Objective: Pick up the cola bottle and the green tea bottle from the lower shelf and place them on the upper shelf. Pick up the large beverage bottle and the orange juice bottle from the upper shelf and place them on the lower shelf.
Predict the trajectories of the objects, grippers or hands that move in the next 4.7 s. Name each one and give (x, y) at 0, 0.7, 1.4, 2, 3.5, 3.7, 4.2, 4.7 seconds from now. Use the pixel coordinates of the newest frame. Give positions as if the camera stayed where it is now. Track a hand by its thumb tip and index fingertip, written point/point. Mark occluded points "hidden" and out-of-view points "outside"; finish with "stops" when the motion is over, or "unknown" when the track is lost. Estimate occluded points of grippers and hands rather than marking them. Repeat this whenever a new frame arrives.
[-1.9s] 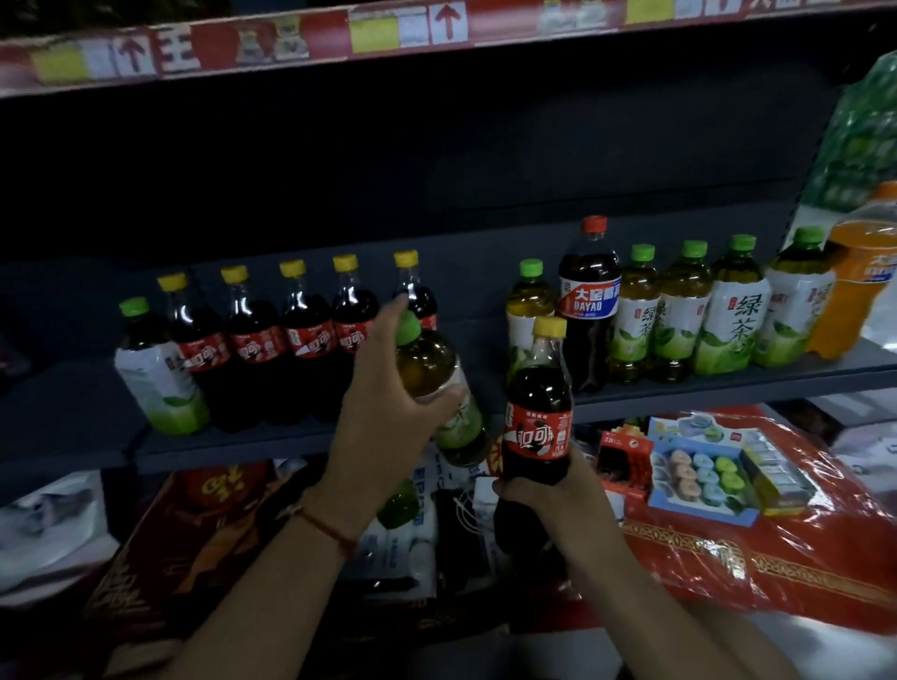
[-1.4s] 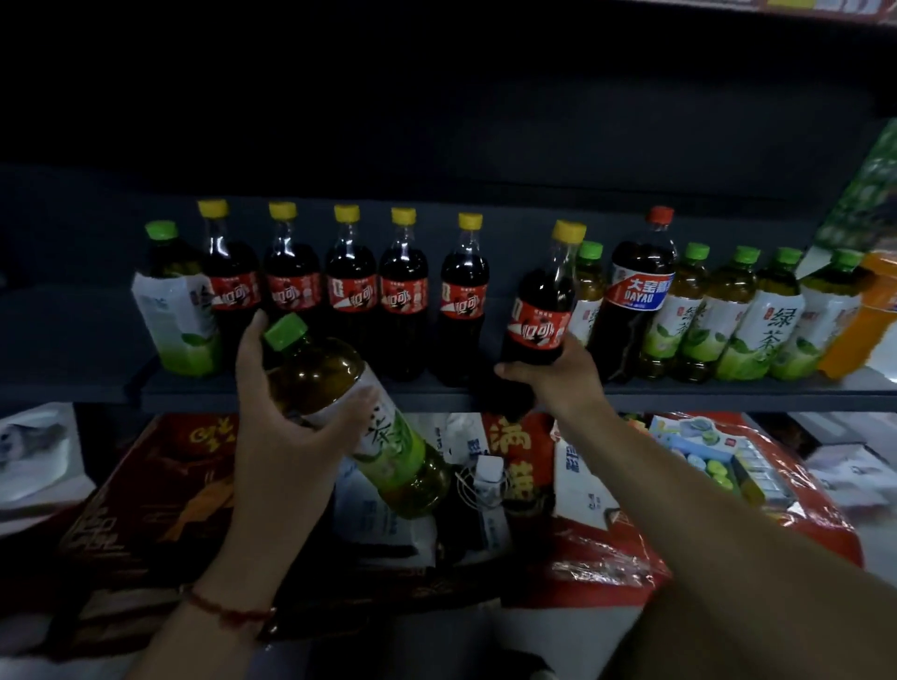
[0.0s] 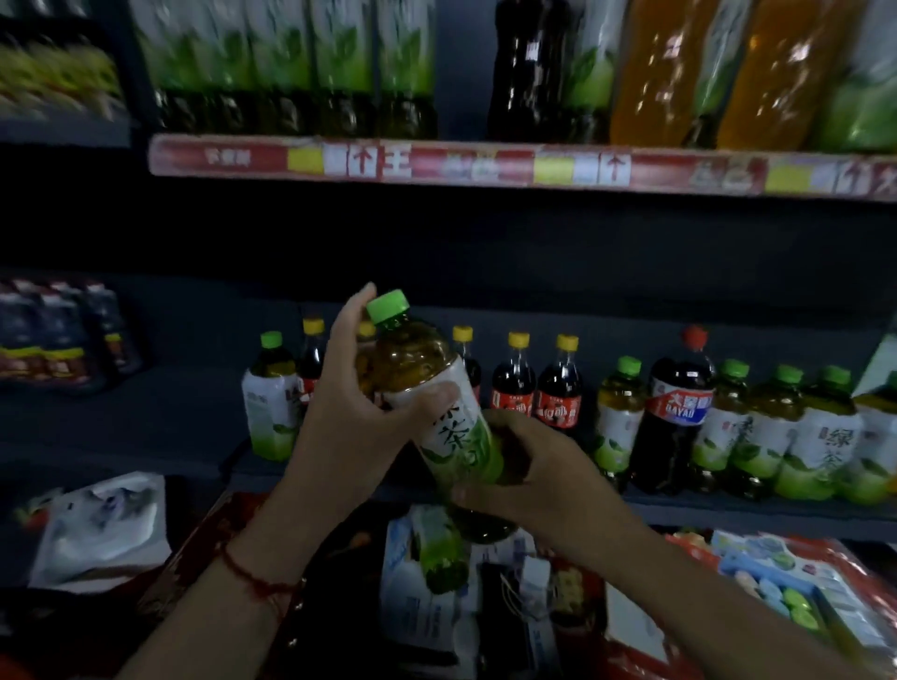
green tea bottle: (440, 415) outside (470, 8) (473, 32) stops
large red-capped dark soda bottle: (530, 67) (530, 67) (530, 67) (536, 77) (561, 396) (578, 477) (614, 540) (699, 507)
left hand: (458, 384)/(380, 282) (483, 17)/outside (477, 30)/outside (482, 75)/outside (656, 395)/(604, 363) (639, 485)/(613, 449) (675, 525)/(661, 509) (663, 412)/(644, 328)
right hand: (453, 498)/(466, 421) (434, 53)/(480, 23) (454, 90)/(481, 55) outside (640, 490)/(656, 405) (610, 578)/(627, 489) (655, 611)/(665, 552) (716, 550)/(733, 525)

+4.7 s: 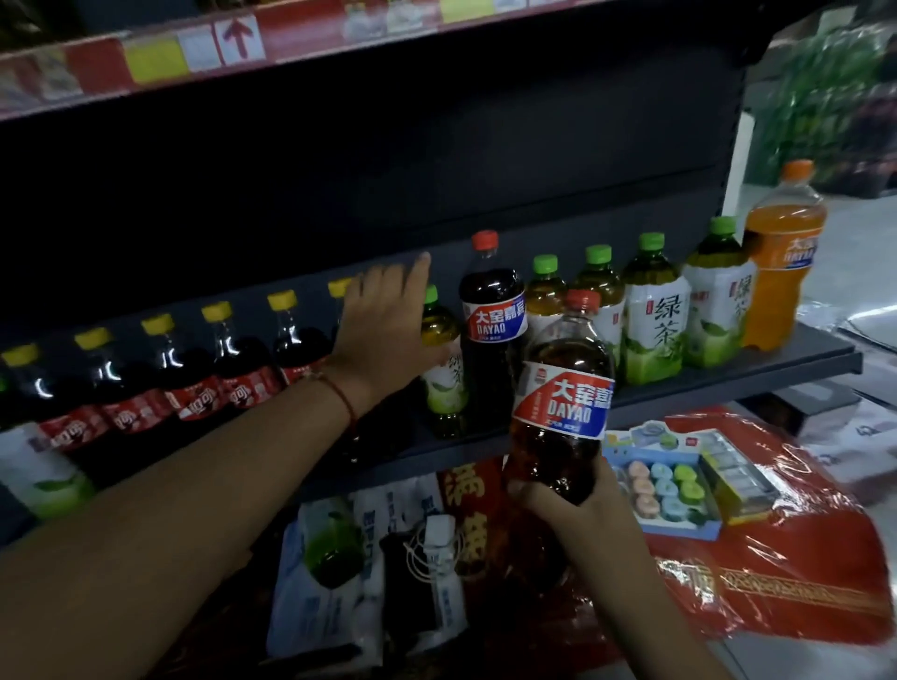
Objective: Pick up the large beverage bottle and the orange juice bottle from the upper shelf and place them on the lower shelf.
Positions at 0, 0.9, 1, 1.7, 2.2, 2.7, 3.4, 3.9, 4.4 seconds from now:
green tea bottle: (443, 365) (380, 443) (345, 468) (208, 496) (214, 496) (110, 444) hidden outside outside
large red-capped dark soda bottle: (561, 428) (546, 438) (522, 440) (416, 344) (421, 339) (405, 320) stops
left hand: (462, 345)/(419, 254) (402, 430)/(325, 355) (366, 451)/(289, 378) (266, 474)/(158, 414) (275, 480)/(181, 411) (163, 423)/(16, 305) unknown
right hand: (509, 492)/(540, 452) (506, 498)/(539, 453) (489, 506)/(522, 457) (403, 406)/(427, 363) (411, 402)/(446, 355) (256, 557)/(263, 463) outside outside outside

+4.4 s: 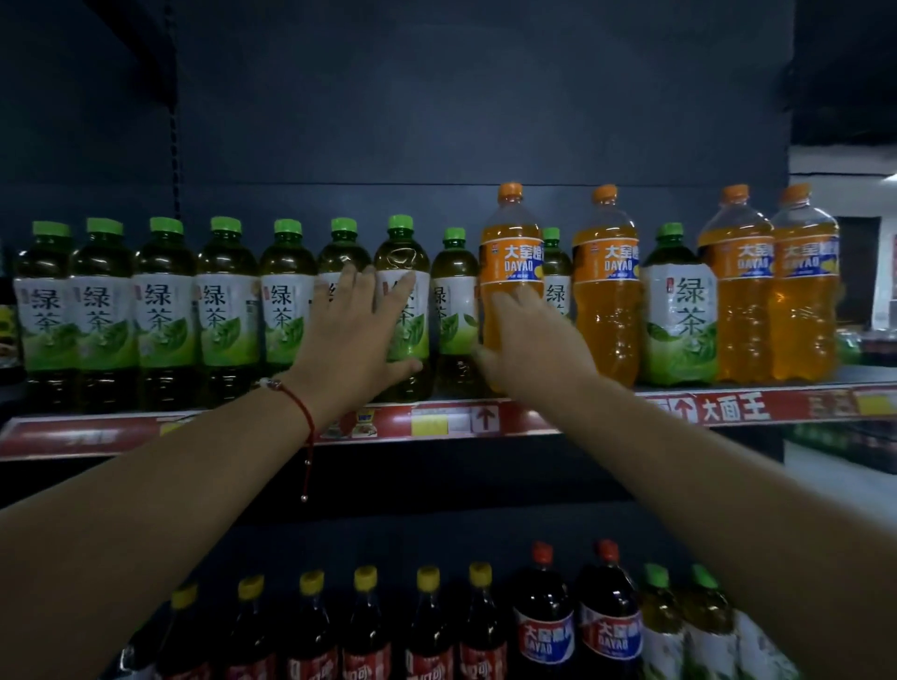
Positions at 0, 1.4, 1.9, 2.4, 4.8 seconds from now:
orange soda bottle: (512, 287) (497, 365) outside outside outside
green tea bottle: (662, 628) (662, 628) (662, 628) (662, 628) outside
left hand: (422, 362)/(406, 268) (570, 385)/(487, 325) unknown
right hand: (468, 344)/(487, 294) (526, 452)/(557, 332) outside outside outside

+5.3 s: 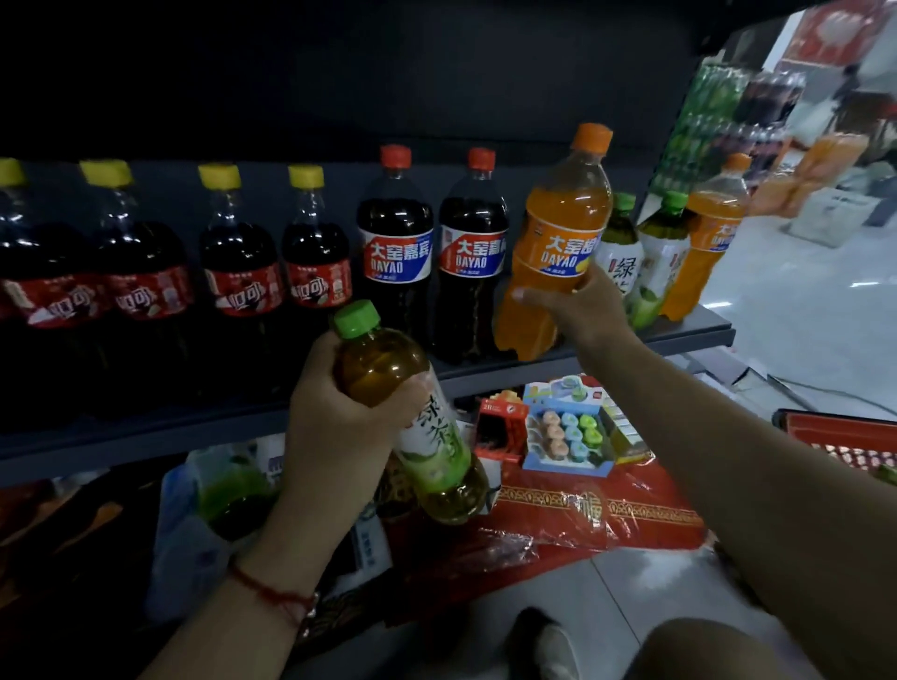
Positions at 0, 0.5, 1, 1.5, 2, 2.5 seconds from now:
orange soda bottle: (556, 245) (521, 257) stops
green tea bottle: (413, 414) (420, 409) (428, 409) (489, 292) hidden outside
left hand: (427, 377)/(389, 336) (432, 369)/(398, 341) (441, 369)/(412, 340) (521, 242)/outside unknown
right hand: (511, 295)/(542, 267) (489, 297)/(529, 271) (478, 350)/(489, 335) (473, 429)/(481, 334) unknown

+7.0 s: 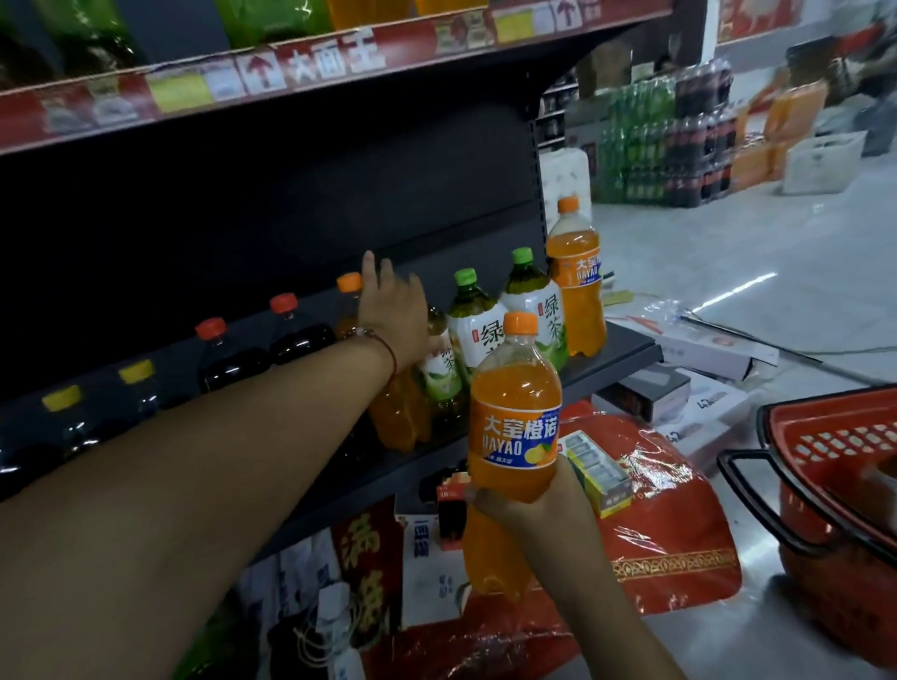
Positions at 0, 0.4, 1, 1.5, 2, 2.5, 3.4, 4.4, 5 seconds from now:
orange soda bottle: hidden hidden (533, 424) (452, 334) (448, 335) stops
green tea bottle: (442, 367) (450, 367) (316, 515) (304, 526) (310, 510) (299, 512) outside outside outside
left hand: (451, 337)/(408, 274) (480, 361)/(449, 301) (311, 486)/(257, 448) (286, 495)/(252, 468) (298, 483)/(261, 457) (268, 483)/(246, 458) outside outside outside

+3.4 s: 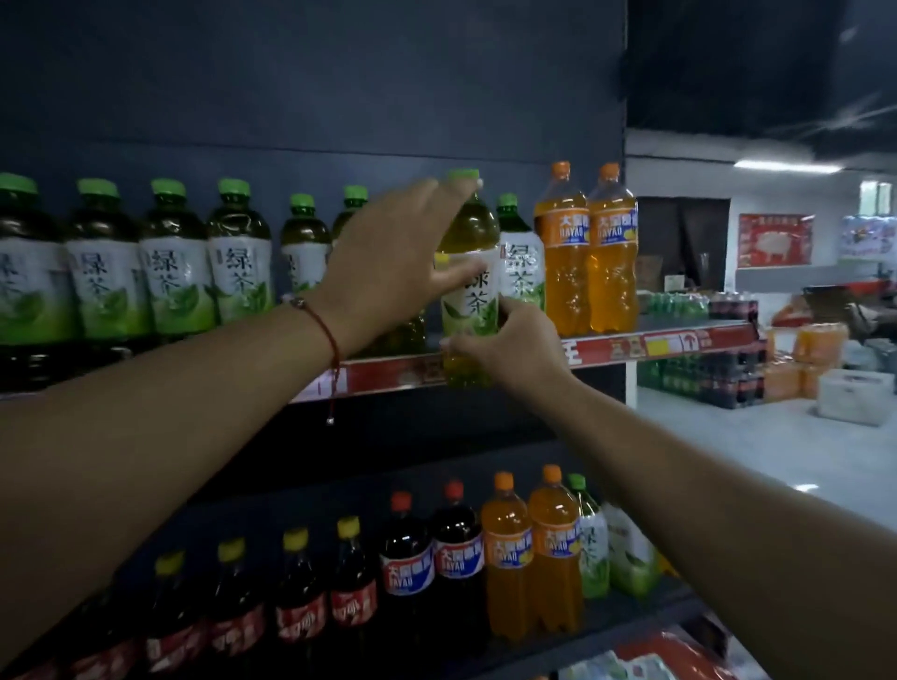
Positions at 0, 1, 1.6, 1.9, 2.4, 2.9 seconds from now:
green tea bottle: (468, 280) (452, 269) (448, 251) stops
orange soda bottle: (563, 252) (563, 252) (565, 252) (559, 252) (595, 235) (657, 448)
left hand: (490, 262)/(474, 176) (470, 289)/(463, 226) (529, 301)/(522, 224) (524, 305)/(519, 227) (566, 299)/(531, 230) (680, 432)/(608, 360)
right hand: (443, 341)/(465, 327) (481, 323)/(486, 283) (534, 210)/(565, 169) (533, 215)/(577, 185) (553, 248)/(585, 176) (639, 364)/(642, 317)

